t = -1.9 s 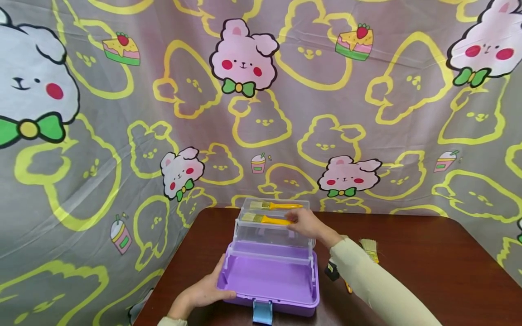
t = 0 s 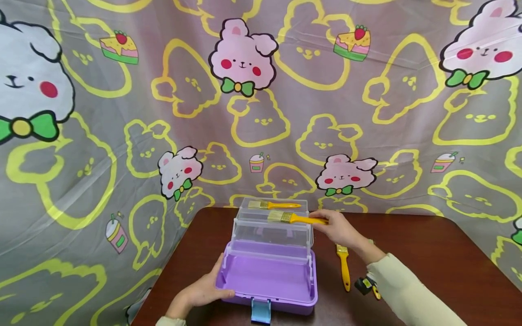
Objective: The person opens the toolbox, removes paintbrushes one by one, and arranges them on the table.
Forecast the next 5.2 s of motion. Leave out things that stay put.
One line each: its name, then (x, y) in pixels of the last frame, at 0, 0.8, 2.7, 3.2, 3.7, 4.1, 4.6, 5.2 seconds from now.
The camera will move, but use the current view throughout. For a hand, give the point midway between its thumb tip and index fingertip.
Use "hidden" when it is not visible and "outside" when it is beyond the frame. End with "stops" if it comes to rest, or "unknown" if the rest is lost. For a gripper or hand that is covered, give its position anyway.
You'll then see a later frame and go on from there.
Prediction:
yellow-handled paintbrush: (297, 218) (367, 226) (406, 263) (401, 264) (400, 263) (400, 264) (397, 259) (397, 259)
right hand: (310, 222) (380, 233) (416, 274) (404, 277) (403, 280) (404, 281) (408, 282) (396, 258)

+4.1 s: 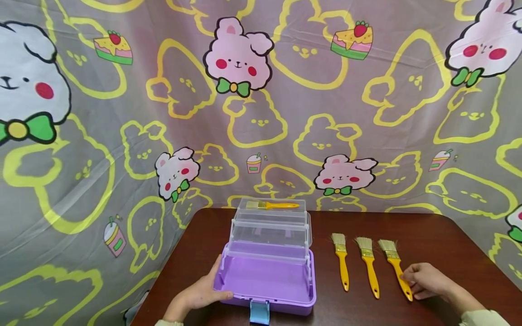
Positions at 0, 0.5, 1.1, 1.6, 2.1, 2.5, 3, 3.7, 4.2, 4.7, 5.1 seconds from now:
right hand: (403, 280) (407, 282) (394, 258) (361, 236) (328, 220) (306, 212) (293, 206) (288, 208) stops

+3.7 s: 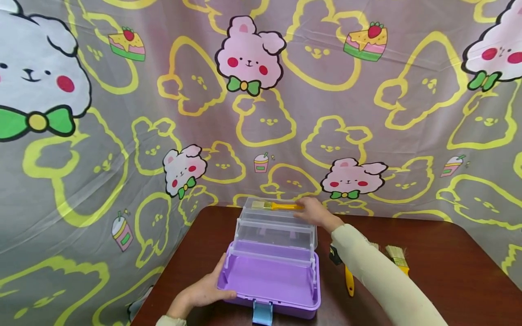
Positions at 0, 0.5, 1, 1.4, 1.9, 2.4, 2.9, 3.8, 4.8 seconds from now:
yellow-handled paintbrush: (277, 206) (277, 207) (277, 209) (275, 209) (271, 207) (270, 207) (273, 208) (300, 206) (409, 237)
right hand: (294, 210) (293, 212) (292, 213) (292, 210) (286, 209) (279, 212) (281, 211) (316, 210) (425, 244)

